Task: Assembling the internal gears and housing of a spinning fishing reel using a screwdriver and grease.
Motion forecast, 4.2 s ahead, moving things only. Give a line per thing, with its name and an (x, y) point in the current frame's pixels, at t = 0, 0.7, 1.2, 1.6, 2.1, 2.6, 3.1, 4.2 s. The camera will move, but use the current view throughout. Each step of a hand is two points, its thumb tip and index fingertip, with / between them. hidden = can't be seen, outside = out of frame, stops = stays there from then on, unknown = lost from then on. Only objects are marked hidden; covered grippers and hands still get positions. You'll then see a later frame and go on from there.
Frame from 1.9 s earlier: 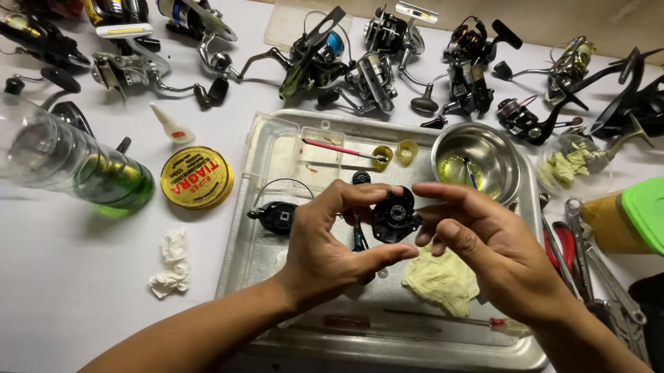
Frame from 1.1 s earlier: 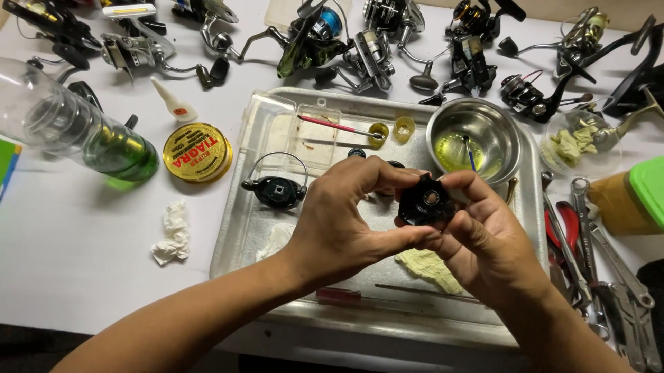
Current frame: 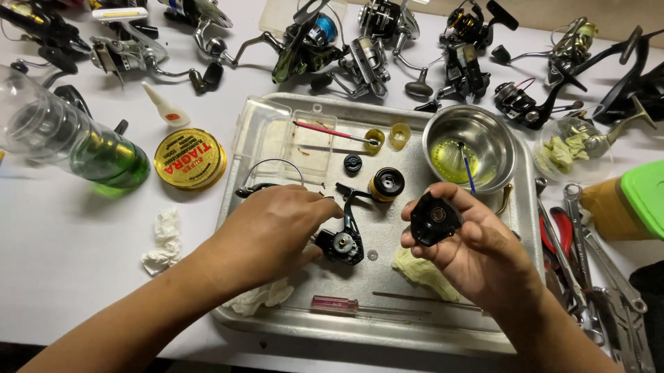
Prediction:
black reel side cover: (434, 220) (412, 231) (389, 246) (380, 253) (377, 255) (381, 256) stops
black spinning reel body: (345, 238) (346, 240) (353, 243) (366, 247) (364, 249) (369, 250) stops
left hand: (314, 254)/(331, 219) (326, 261)/(327, 238) (337, 269)/(335, 243) (352, 269)/(351, 248) (358, 271)/(350, 249) stops
right hand: (467, 231)/(428, 196) (417, 253)/(410, 215) (382, 275)/(386, 232) (370, 279)/(381, 242) (367, 276)/(378, 244) (368, 275)/(382, 242) (372, 281)/(386, 241) (389, 268)/(390, 239)

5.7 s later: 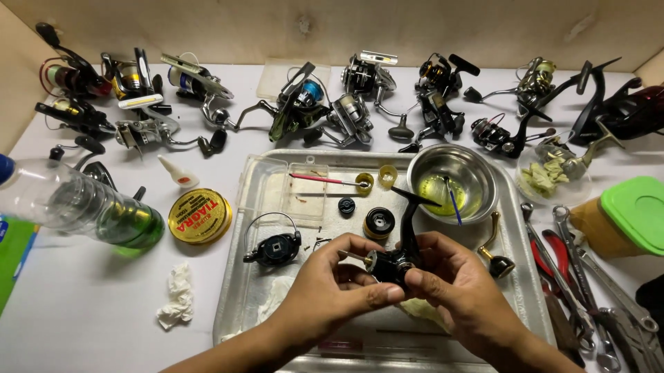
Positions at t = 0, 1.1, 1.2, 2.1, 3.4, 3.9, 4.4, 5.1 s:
black reel side cover: (400, 266) (386, 266) (387, 265) (377, 261) (392, 260) (396, 255) (390, 262) (357, 243)
black spinning reel body: (396, 260) (383, 259) (383, 258) (377, 255) (384, 255) (389, 251) (386, 256) (358, 238)
left hand: (397, 292)/(381, 257) (379, 276)/(370, 248) (379, 276)/(367, 245) (371, 268)/(367, 250) (368, 278)/(369, 257) (366, 271)/(367, 245) (372, 286)/(367, 247) (349, 248)/(346, 218)
right hand: (410, 276)/(406, 249) (393, 280)/(387, 261) (393, 280)/(389, 260) (388, 293)/(398, 248) (402, 282)/(399, 252) (399, 283)/(411, 249) (388, 288)/(407, 256) (394, 294)/(396, 288)

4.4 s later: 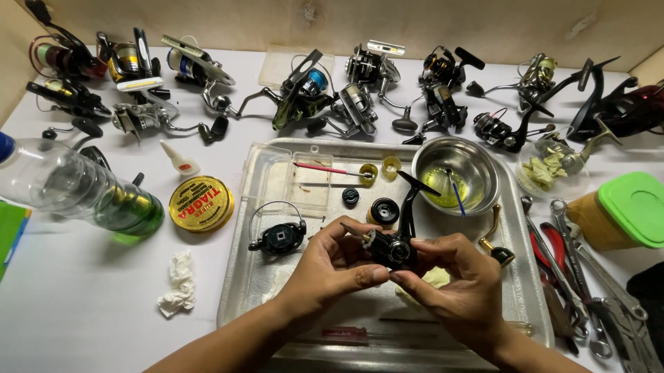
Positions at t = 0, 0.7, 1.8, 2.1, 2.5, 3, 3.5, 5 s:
black reel side cover: (399, 252) (366, 233) (369, 238) (373, 238) (372, 235) (358, 220) (335, 198) (289, 177)
black spinning reel body: (396, 246) (367, 228) (371, 232) (375, 232) (374, 230) (360, 214) (337, 193) (291, 171)
left hand: (384, 275)/(377, 237) (359, 238)/(354, 208) (365, 237)/(365, 221) (367, 239)/(366, 223) (368, 242)/(364, 218) (355, 230)/(353, 205) (330, 206)/(329, 188) (280, 185)/(276, 160)
right hand: (397, 278)/(415, 246) (407, 283)/(407, 278) (382, 330)/(389, 316) (378, 331)/(384, 316) (374, 330)/(384, 316) (371, 331)/(383, 316) (400, 272)/(404, 281) (377, 283)/(385, 286)

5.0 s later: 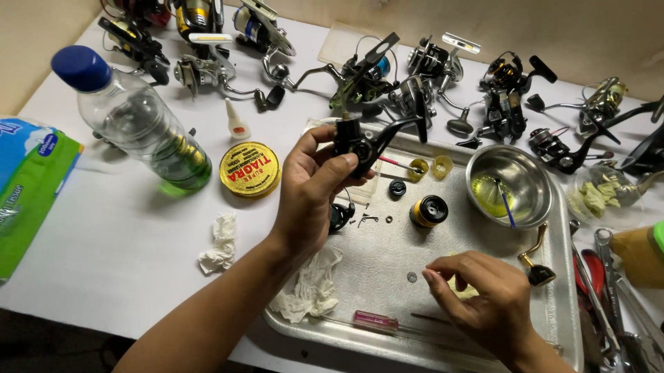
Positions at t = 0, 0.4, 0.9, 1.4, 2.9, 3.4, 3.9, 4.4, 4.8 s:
black reel side cover: (360, 152) (386, 180) (375, 167) (355, 151) (417, 221) (426, 240) stops
black spinning reel body: (363, 146) (391, 173) (375, 161) (357, 146) (418, 215) (425, 232) stops
left hand: (353, 158)/(347, 134) (386, 193)/(377, 165) (369, 174)/(359, 153) (350, 157)/(344, 141) (410, 226)/(400, 205) (421, 244)/(408, 222) (423, 252)/(408, 224) stops
right hand: (425, 271)/(432, 276) (419, 276)/(426, 272) (419, 271)/(422, 265) (398, 200)/(390, 198) (469, 224)/(467, 225) (455, 242)/(484, 237) (449, 247)/(468, 239) (452, 247)/(471, 248) (449, 250)/(471, 246)

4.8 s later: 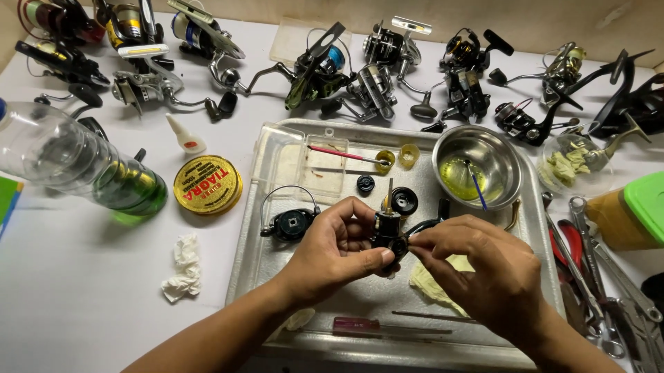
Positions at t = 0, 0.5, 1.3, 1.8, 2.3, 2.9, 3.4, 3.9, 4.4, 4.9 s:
black reel side cover: (395, 248) (393, 246) (391, 243) (374, 224) (376, 227) (380, 232) (383, 236) stops
black spinning reel body: (391, 239) (387, 238) (386, 236) (375, 220) (379, 222) (381, 228) stops
long screwdriver with clear and red handle: (451, 318) (451, 318) (451, 318) (451, 318) (451, 318) (484, 322) (559, 272) (527, 261) (518, 261) (513, 261)
left hand: (390, 257)/(374, 231) (387, 252)/(372, 229) (383, 245)/(370, 225) (370, 226)/(371, 207) (372, 234)/(368, 208) (375, 237)/(359, 221) (380, 237)/(359, 222) stops
right hand: (413, 256)/(433, 250) (410, 251)/(432, 248) (410, 251)/(446, 224) (448, 226)/(458, 228) (506, 321)/(505, 305) (520, 335)/(517, 318) (640, 300)/(645, 276) (611, 289)/(614, 257) (602, 292)/(604, 253) (588, 283)/(595, 250)

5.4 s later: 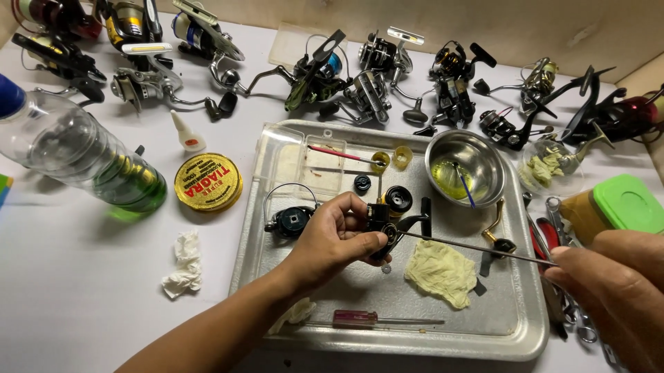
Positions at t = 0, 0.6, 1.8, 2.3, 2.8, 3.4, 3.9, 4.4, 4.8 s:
black reel side cover: (387, 233) (386, 233) (382, 227) (384, 228) (383, 226) (381, 227) (377, 221) hidden hidden
black spinning reel body: (388, 228) (386, 227) (383, 221) (384, 222) (382, 220) (381, 220) (374, 212) (366, 205) (364, 203)
long screwdriver with clear and red handle: (498, 252) (501, 250) (497, 246) (500, 242) (501, 234) (499, 239) (484, 233) (460, 228) (451, 231)
left hand: (384, 237)/(366, 222) (383, 236)/(362, 222) (380, 233)/(361, 217) (381, 234)/(360, 217) (381, 233)/(360, 218) (379, 232)/(359, 216) (376, 229)/(356, 216) (371, 225)/(349, 211) (369, 222)/(346, 209)
right hand: (559, 291)/(560, 251) (527, 323)/(556, 253) (535, 274)/(548, 253) (537, 262)/(552, 233) (540, 240)/(563, 235) (531, 262)/(576, 258) (520, 247)/(531, 243) (508, 256)/(484, 226) (504, 249)/(465, 231)

